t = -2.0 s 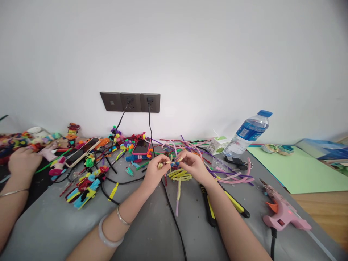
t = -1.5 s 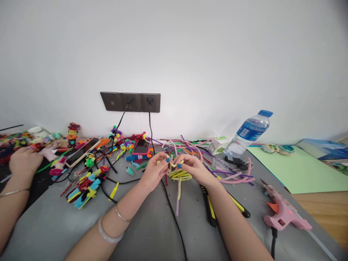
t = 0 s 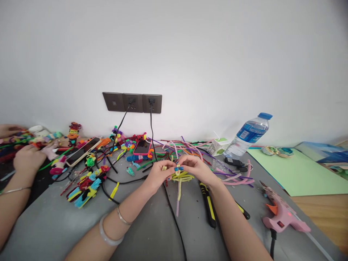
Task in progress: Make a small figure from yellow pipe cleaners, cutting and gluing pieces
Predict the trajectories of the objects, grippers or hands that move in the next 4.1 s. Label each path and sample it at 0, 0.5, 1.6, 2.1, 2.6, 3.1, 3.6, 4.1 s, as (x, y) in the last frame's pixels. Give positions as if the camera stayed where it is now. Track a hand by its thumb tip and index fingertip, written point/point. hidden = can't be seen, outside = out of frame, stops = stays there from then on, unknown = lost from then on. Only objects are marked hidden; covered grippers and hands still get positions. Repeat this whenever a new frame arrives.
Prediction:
short yellow pipe cleaner piece: (178, 168) (181, 172) (181, 174) (178, 167) (177, 167) (176, 165) (175, 161) (173, 161)
left hand: (180, 168)/(178, 168) (182, 170)/(173, 167) (182, 171)/(168, 172) (177, 171)/(177, 170) (175, 169)/(174, 171) (173, 166)/(172, 168) (173, 161)/(172, 164) (166, 156)/(172, 157)
right hand: (179, 167)/(179, 166) (180, 168)/(179, 168) (180, 173)/(181, 172) (181, 165)/(183, 166) (180, 166)/(182, 166) (180, 163)/(180, 163) (179, 161)/(180, 163) (178, 159)/(180, 161)

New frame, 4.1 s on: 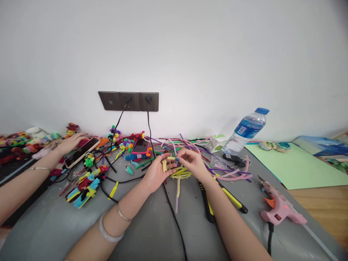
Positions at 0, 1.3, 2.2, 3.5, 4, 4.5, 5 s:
short yellow pipe cleaner piece: (178, 187) (178, 187) (176, 167) (175, 159) (173, 161) (175, 163) (175, 167)
bunch of folded yellow pipe cleaner pieces: (164, 165) (158, 161) (167, 172) hidden hidden hidden hidden
left hand: (164, 154)/(170, 155) (163, 151)/(162, 162) (175, 171)/(174, 175) (173, 161)/(171, 162) (174, 161)/(172, 163) (176, 164)/(174, 165) (178, 167)/(174, 171)
right hand: (177, 157)/(178, 159) (175, 159)/(177, 171) (177, 157)/(176, 164) (177, 161)/(177, 161) (174, 164)/(175, 164) (175, 167)/(177, 166) (175, 171)/(178, 166)

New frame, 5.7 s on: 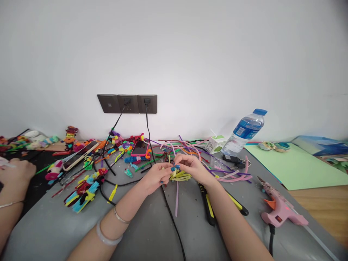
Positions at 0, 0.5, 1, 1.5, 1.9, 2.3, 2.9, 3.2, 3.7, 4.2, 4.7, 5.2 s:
short yellow pipe cleaner piece: (175, 167) (175, 165) (173, 163) (173, 165) (173, 163) (173, 162) (172, 163) (171, 165) (171, 162) (169, 172) hidden hidden
bunch of folded yellow pipe cleaner pieces: hidden hidden hidden hidden hidden hidden hidden hidden hidden (165, 177) (159, 166) (158, 166)
left hand: (177, 167)/(175, 170) (174, 169)/(174, 174) (170, 168)/(170, 173) (170, 171)/(165, 178) (171, 167)/(168, 173) (170, 165)/(169, 169) (168, 165)/(168, 170) (169, 165)/(167, 171) (168, 159)/(165, 165) (168, 158)/(174, 169) (165, 157)/(166, 163) (159, 153)/(160, 159)
right hand: (176, 164)/(176, 167) (176, 160)/(177, 163) (176, 159)/(176, 161) (175, 160)/(176, 163) (176, 160)/(176, 162) (176, 160)/(176, 162) (174, 162)/(175, 164) (173, 163)/(174, 165) (174, 162)/(175, 164) (173, 170)/(173, 173) (181, 154)/(176, 156) (175, 165)/(166, 162)

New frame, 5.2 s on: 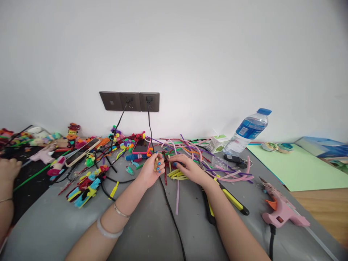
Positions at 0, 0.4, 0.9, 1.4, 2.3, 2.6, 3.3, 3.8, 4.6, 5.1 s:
short yellow pipe cleaner piece: hidden (182, 160) (179, 166) (175, 161) (173, 160) (176, 160) (177, 161) (177, 163) (182, 175) (183, 175)
bunch of folded yellow pipe cleaner pieces: (159, 165) (162, 167) (166, 170) hidden hidden hidden (163, 166) (163, 167) (168, 174) (168, 174)
left hand: (160, 152)/(161, 158) (170, 160)/(168, 159) (178, 173)/(176, 171) (178, 166)/(175, 168) (174, 160)/(171, 162) (175, 162)/(174, 163) (178, 165)/(175, 166) (181, 169)/(175, 167) (183, 182)/(173, 174) (185, 184)/(172, 175)
right hand: (176, 164)/(167, 161) (182, 153)/(180, 152) (178, 159)/(178, 159) (179, 157)/(182, 158) (175, 167)/(175, 166) (176, 166)/(177, 165) (177, 166)/(178, 165) (177, 165)/(181, 166) (184, 177)/(179, 173) (182, 176)/(180, 175)

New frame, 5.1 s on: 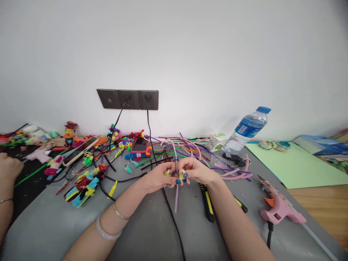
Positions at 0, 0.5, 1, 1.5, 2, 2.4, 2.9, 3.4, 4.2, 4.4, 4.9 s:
short yellow pipe cleaner piece: (182, 174) (181, 175) (179, 173) (175, 161) (169, 169) hidden hidden hidden hidden hidden hidden
left hand: (184, 183)/(171, 174) (184, 183)/(170, 173) (183, 178)/(170, 172) (172, 156)/(176, 165) (170, 156)/(173, 165) (170, 156)/(170, 163) (169, 168)/(173, 170) (169, 172)/(171, 173) (176, 164)/(172, 167) (174, 162)/(170, 165) (172, 161)/(169, 163)
right hand: (182, 175)/(179, 173) (180, 175)/(180, 174) (179, 169)/(180, 170) (178, 157)/(179, 158) (172, 166)/(172, 166) (178, 153)/(177, 152) (186, 150)/(183, 146) (185, 151)/(181, 148) (176, 157)/(174, 156) (176, 157)/(172, 157) (176, 160)/(173, 164)

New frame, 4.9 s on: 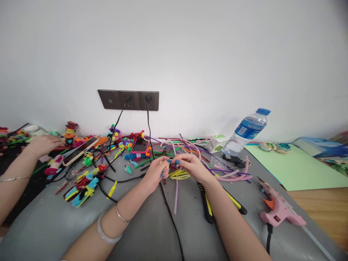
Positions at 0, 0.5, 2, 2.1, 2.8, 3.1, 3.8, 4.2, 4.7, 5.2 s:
short yellow pipe cleaner piece: (173, 161) (173, 166) (177, 167) (177, 167) (178, 168) (178, 168) (178, 168) (180, 171) stops
bunch of folded yellow pipe cleaner pieces: hidden (159, 164) (164, 169) (164, 169) (165, 170) (165, 170) (165, 171) (166, 173) stops
left hand: (172, 161)/(169, 164) (174, 161)/(168, 166) (182, 171)/(173, 176) (182, 171)/(173, 176) (182, 172)/(176, 176) (182, 172)/(177, 177) (180, 172)/(172, 176) (183, 177)/(175, 181) (184, 181)/(174, 181) (185, 182)/(176, 182)
right hand: (175, 161)/(173, 164) (174, 170)/(175, 170) (177, 164)/(177, 166) (177, 165)/(177, 166) (177, 163)/(177, 164) (177, 164)/(177, 165) (179, 164)/(175, 162) (180, 167)/(178, 170) (180, 169)/(179, 172) (181, 173)/(180, 173)

